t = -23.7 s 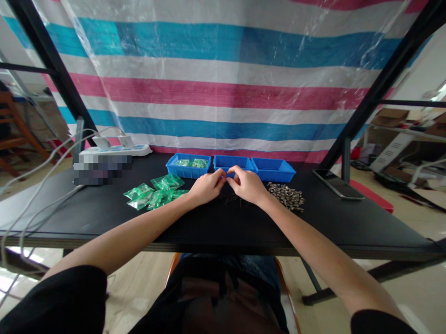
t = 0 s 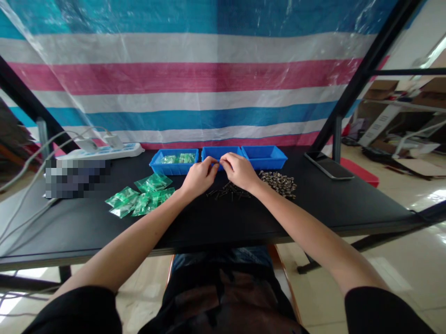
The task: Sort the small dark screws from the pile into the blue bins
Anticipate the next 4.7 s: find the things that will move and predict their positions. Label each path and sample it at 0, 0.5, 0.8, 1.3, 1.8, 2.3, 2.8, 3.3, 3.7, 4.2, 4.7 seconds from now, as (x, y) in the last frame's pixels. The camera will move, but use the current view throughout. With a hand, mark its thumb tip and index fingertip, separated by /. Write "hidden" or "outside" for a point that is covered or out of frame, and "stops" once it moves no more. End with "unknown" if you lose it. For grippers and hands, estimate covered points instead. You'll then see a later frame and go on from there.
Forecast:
left hand: (217, 165)/(218, 164) (216, 165)/(218, 167) (217, 166)/(219, 168) (217, 166)/(218, 171) (217, 167)/(218, 169) (217, 167)/(218, 171) (216, 167)/(217, 171) (218, 169)/(218, 172) (218, 168)/(218, 173) stops

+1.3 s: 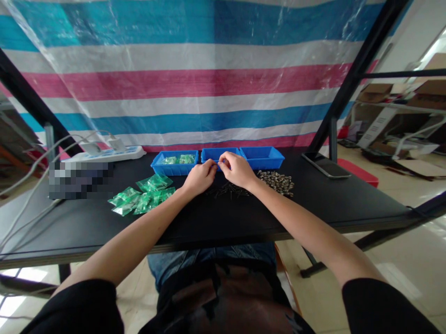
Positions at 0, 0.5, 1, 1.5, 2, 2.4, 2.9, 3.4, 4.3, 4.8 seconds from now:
left hand: (216, 166)/(217, 170) (216, 166)/(217, 168) (216, 167)/(217, 171) (215, 166)/(216, 171) (217, 168)/(217, 171) (217, 168)/(217, 173) (216, 168)/(215, 174) (215, 169)/(216, 175) (216, 170)/(216, 178) (215, 171)/(215, 181)

